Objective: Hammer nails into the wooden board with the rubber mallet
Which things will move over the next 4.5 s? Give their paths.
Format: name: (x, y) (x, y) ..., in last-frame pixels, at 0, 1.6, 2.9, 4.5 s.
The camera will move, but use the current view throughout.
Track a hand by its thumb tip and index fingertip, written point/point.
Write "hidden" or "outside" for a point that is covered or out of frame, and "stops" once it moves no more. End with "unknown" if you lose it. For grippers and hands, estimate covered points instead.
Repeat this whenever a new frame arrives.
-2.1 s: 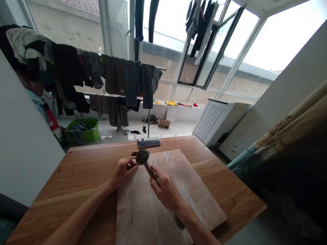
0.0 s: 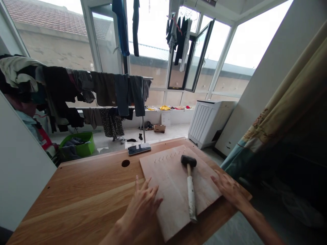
pale wooden board: (179, 185) (142, 203) (142, 203) (82, 227)
left hand: (161, 197)/(160, 189) (130, 169)/(133, 168) (135, 172)/(139, 167) outside

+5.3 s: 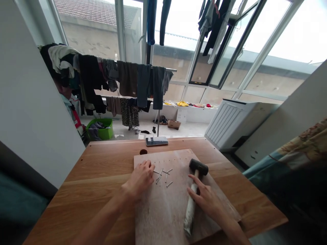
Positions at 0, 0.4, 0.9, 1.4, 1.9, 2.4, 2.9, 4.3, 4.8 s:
rubber mallet: (194, 191) (210, 193) (146, 193) (112, 189) (116, 181) (127, 176) (134, 175) (128, 172) (129, 173)
left hand: (150, 175)/(153, 174) (153, 173)/(155, 174) (157, 194)/(156, 184) (114, 197)/(113, 188) (118, 189)/(116, 187) (126, 181)/(124, 180) (132, 180)/(131, 179) (128, 178)/(127, 178) (128, 178)/(128, 178)
right hand: (191, 188)/(190, 176) (204, 188)/(205, 176) (166, 183)/(161, 176) (155, 170)/(151, 171) (151, 162)/(148, 162) (151, 163)/(148, 158) (153, 164)/(149, 153) (162, 166)/(158, 166) (160, 163)/(155, 165)

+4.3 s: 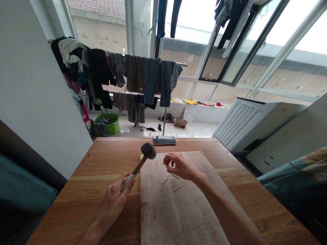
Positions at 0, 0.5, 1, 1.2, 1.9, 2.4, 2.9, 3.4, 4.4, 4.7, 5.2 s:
rubber mallet: (134, 174) (135, 174) (135, 174) (139, 173) (148, 171) (143, 170) (139, 168) (145, 172) (148, 167) (145, 166) (146, 169)
steel nail: hidden hidden hidden hidden hidden hidden hidden (169, 174) (169, 174) (165, 175) (173, 162)
left hand: (134, 179)/(133, 178) (134, 180)/(134, 178) (134, 180)/(133, 179) (138, 178)/(137, 178) (147, 175)/(145, 174) (142, 175)/(141, 174) (138, 174)/(138, 174) (145, 178)/(143, 176) (147, 173)/(146, 171) stops
right hand: (170, 169)/(165, 168) (168, 165)/(162, 166) (164, 163)/(159, 157) (164, 163)/(161, 156) (164, 163)/(162, 153) (170, 165)/(168, 163) (170, 167)/(166, 166) (170, 163)/(167, 163) (171, 170)/(172, 169) (171, 178)/(166, 176) (175, 163)/(172, 162)

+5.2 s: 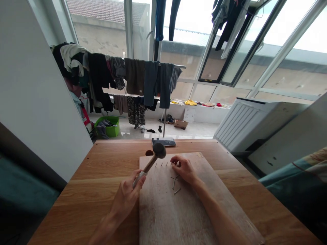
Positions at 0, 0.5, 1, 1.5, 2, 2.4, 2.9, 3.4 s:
rubber mallet: (145, 171) (151, 171) (159, 171) (149, 170) (147, 169) (150, 170) (166, 170) (157, 168)
steel nail: hidden (174, 179) (174, 179) (173, 179) (179, 163) stops
left hand: (144, 176)/(144, 174) (150, 176)/(150, 175) (157, 176)/(155, 177) (149, 175)/(148, 174) (146, 174)/(145, 173) (150, 175)/(149, 174) (165, 174)/(164, 174) (157, 172)/(155, 172)
right hand: (174, 165)/(171, 164) (174, 165)/(172, 156) (176, 167)/(173, 158) (181, 182)/(174, 179) (184, 165)/(182, 166) (179, 163)/(175, 157) (180, 164)/(178, 156) (184, 176)/(177, 172)

